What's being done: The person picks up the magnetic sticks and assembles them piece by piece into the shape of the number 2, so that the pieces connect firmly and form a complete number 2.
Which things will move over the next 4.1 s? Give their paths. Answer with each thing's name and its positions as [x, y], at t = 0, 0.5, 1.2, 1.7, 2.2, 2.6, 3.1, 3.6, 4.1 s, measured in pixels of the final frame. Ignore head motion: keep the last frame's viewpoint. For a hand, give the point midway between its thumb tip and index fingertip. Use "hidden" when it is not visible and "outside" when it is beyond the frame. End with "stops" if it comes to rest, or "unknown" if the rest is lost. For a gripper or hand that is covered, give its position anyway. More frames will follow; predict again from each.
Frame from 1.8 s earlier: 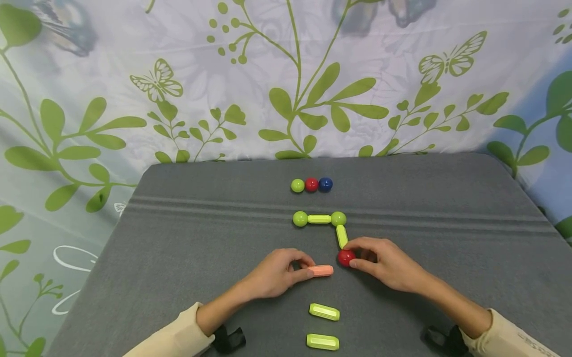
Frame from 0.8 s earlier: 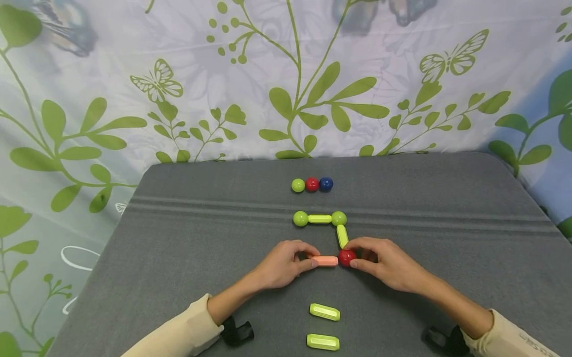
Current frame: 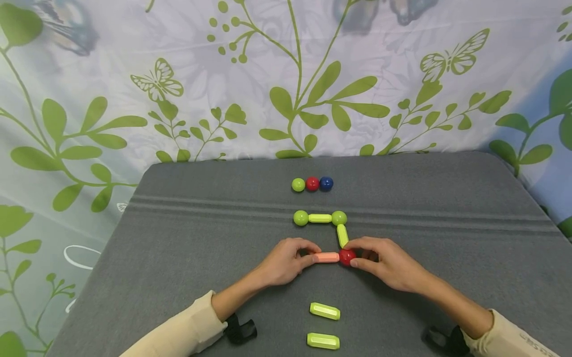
left hand: [324, 258] [323, 257] [323, 259] [324, 260] [323, 259] [323, 259] [306, 227] [300, 196] [301, 181]

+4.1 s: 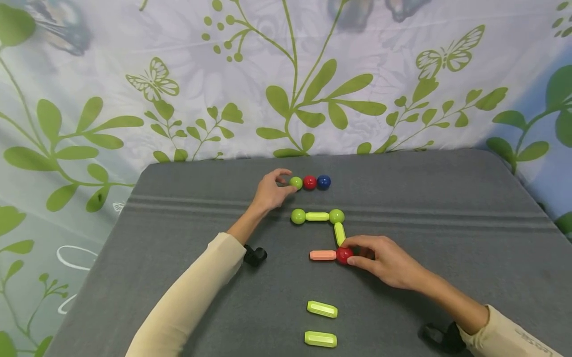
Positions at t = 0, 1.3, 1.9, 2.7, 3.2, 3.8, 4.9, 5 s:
green magnetic ball: [296, 183] [294, 184] [289, 186] [293, 231] [293, 248] [294, 256] [301, 254] [302, 254]
left hand: [298, 180] [297, 184] [292, 186] [298, 230] [299, 250] [301, 258] [305, 256] [306, 256]

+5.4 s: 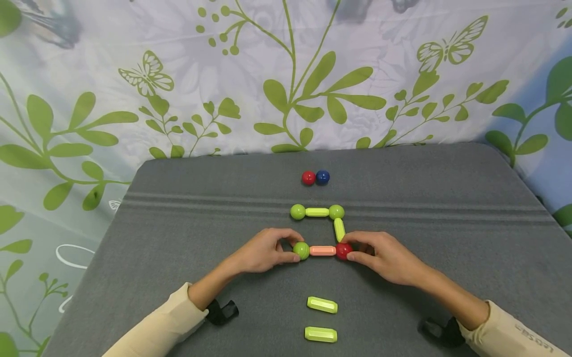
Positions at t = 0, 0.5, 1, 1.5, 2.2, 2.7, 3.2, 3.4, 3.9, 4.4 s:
lime green magnetic stick: [323, 304] [323, 304] [323, 304] [323, 304] [323, 304] [323, 304] [316, 298] [302, 285] [291, 283] [290, 278]
left hand: [306, 253] [306, 251] [306, 251] [306, 251] [314, 269] [329, 302] [320, 297] [307, 286] [297, 285] [296, 277]

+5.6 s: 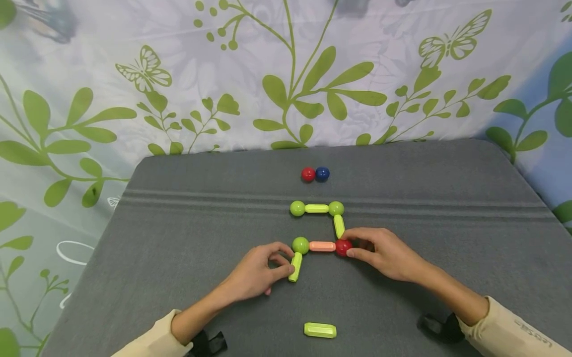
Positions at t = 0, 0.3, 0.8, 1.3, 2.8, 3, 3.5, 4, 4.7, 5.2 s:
left hand: [299, 265] [301, 269] [305, 269] [306, 267] [296, 248] [293, 239] [292, 215] [307, 192] [309, 170] [312, 174]

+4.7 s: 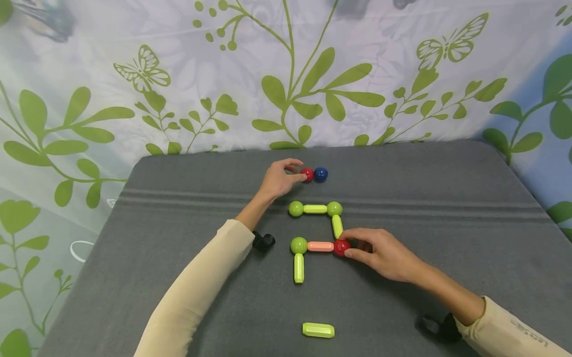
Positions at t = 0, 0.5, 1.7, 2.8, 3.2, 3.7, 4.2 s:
red magnetic ball: [307, 175] [307, 175] [306, 178] [302, 177] [299, 185] [299, 195] [298, 207]
left hand: [308, 171] [311, 174] [311, 177] [305, 176] [305, 184] [305, 196] [304, 208]

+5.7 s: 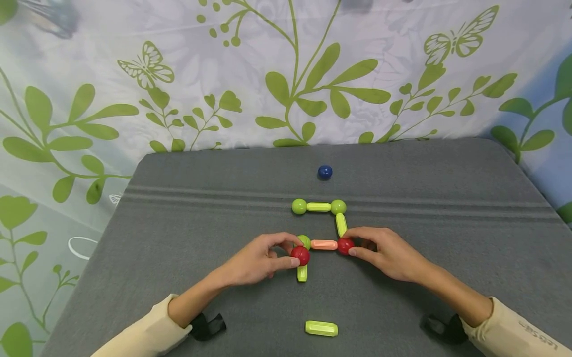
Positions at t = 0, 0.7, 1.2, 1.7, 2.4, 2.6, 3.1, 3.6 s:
red magnetic ball: [300, 256] [302, 287] stops
left hand: [305, 257] [306, 284] stops
right hand: [348, 247] [348, 247] [348, 247] [348, 247] [348, 247] [348, 247] [349, 247] [342, 272]

